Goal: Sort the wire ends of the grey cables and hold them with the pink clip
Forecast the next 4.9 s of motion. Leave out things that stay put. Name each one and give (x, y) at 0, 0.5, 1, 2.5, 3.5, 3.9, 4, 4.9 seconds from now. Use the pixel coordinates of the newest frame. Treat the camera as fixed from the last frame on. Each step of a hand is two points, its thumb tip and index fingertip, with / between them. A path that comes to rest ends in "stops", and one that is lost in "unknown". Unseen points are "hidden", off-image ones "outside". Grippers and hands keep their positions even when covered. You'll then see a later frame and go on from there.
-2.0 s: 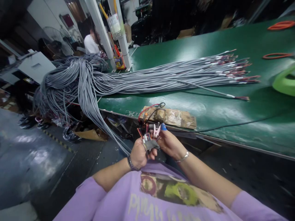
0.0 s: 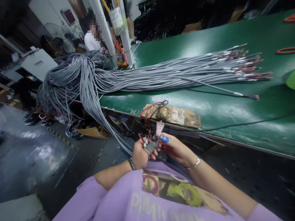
bunch of grey cables with coloured wire ends: (146, 141) (146, 142) (149, 137) (151, 144) (147, 145) (145, 135) (145, 135) (146, 140)
left hand: (158, 142)/(152, 146) (156, 143)/(154, 149) (161, 138)/(157, 142) (156, 142)/(155, 140) (162, 153)/(151, 153) (158, 136)/(150, 140) (159, 135)/(151, 140) (161, 141)/(151, 144)
right hand: (159, 137)/(159, 141) (156, 134)/(160, 138) (162, 121)/(154, 127) (161, 127)/(156, 126) (156, 138)/(158, 141) (161, 120)/(155, 126) (159, 120)/(155, 125) (165, 121)/(157, 127)

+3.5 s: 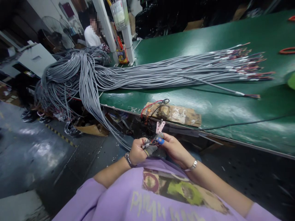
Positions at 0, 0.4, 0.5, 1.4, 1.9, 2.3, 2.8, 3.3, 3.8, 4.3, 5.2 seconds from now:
bunch of grey cables with coloured wire ends: (147, 143) (145, 133) (146, 133) (147, 138) (144, 140) (146, 133) (148, 134) (145, 139) (146, 141) (150, 143) (152, 144)
left hand: (162, 151)/(151, 151) (158, 134)/(150, 138) (160, 133)/(151, 138) (162, 139)/(152, 142) (156, 140)/(148, 143) (158, 134)/(150, 137) (162, 136)/(154, 137) (158, 141)/(149, 143) (159, 144)/(153, 141) (159, 150)/(159, 144) (166, 151)/(156, 153)
right hand: (156, 136)/(158, 139) (161, 118)/(156, 125) (160, 118)/(155, 123) (166, 119)/(158, 126) (159, 136)/(157, 136) (161, 118)/(154, 125) (161, 119)/(155, 124) (163, 124)/(162, 133) (159, 135)/(157, 135) (153, 140)/(156, 139) (155, 144)/(160, 146)

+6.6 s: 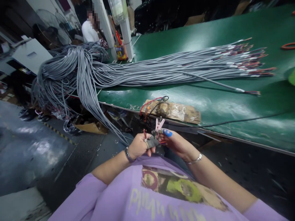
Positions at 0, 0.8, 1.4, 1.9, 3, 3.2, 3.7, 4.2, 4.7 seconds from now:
left hand: (164, 142)/(154, 147) (161, 141)/(154, 150) (160, 141)/(154, 146) (162, 137)/(156, 143) (161, 139)/(156, 144) (162, 142)/(155, 147) (162, 138)/(155, 143) (164, 138)/(155, 143) (159, 138)/(154, 144)
right hand: (161, 132)/(156, 135) (152, 137)/(156, 139) (161, 120)/(157, 128) (161, 118)/(160, 126) (162, 119)/(157, 126) (162, 118)/(157, 126) (160, 120)/(158, 127) (161, 121)/(157, 125) (158, 122)/(158, 127)

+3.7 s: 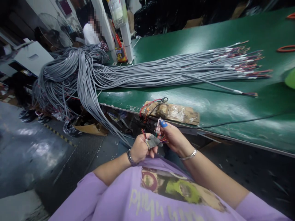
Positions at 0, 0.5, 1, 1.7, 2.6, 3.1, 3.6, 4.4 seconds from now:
right hand: (159, 121)/(158, 129) (161, 122)/(157, 126) (158, 123)/(158, 128) (158, 119)/(155, 124) (157, 132)/(153, 133) (153, 138)/(157, 139) (161, 124)/(155, 131) (169, 122)/(155, 130)

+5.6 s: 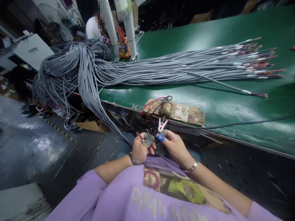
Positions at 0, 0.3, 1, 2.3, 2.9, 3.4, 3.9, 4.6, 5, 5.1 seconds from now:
left hand: (155, 135)/(151, 142) (154, 134)/(150, 140) (162, 136)/(155, 142) (159, 134)/(156, 141) (156, 137)/(153, 144) (157, 138)/(153, 145) (159, 138)/(152, 144) (156, 136)/(152, 144) stops
right hand: (155, 135)/(160, 140) (155, 137)/(161, 142) (164, 118)/(157, 127) (164, 117)/(156, 123) (167, 127)/(156, 132) (157, 137)/(159, 138) (159, 135)/(157, 137) (155, 135)/(156, 137) (165, 126)/(160, 133) (166, 121)/(159, 129)

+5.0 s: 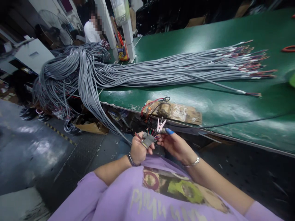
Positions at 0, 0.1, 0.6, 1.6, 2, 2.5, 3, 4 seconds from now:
left hand: (153, 135)/(150, 141) (154, 135)/(151, 141) (157, 134)/(152, 140) (159, 135)/(152, 140) (160, 134)/(153, 139) (159, 135)/(153, 140) (159, 136)/(153, 141) (155, 138)/(152, 145)
right hand: (164, 127)/(159, 133) (165, 122)/(158, 129) (161, 120)/(157, 124) (163, 120)/(155, 123) (162, 119)/(155, 123) (160, 118)/(155, 123) (168, 122)/(155, 128) (160, 134)/(159, 138)

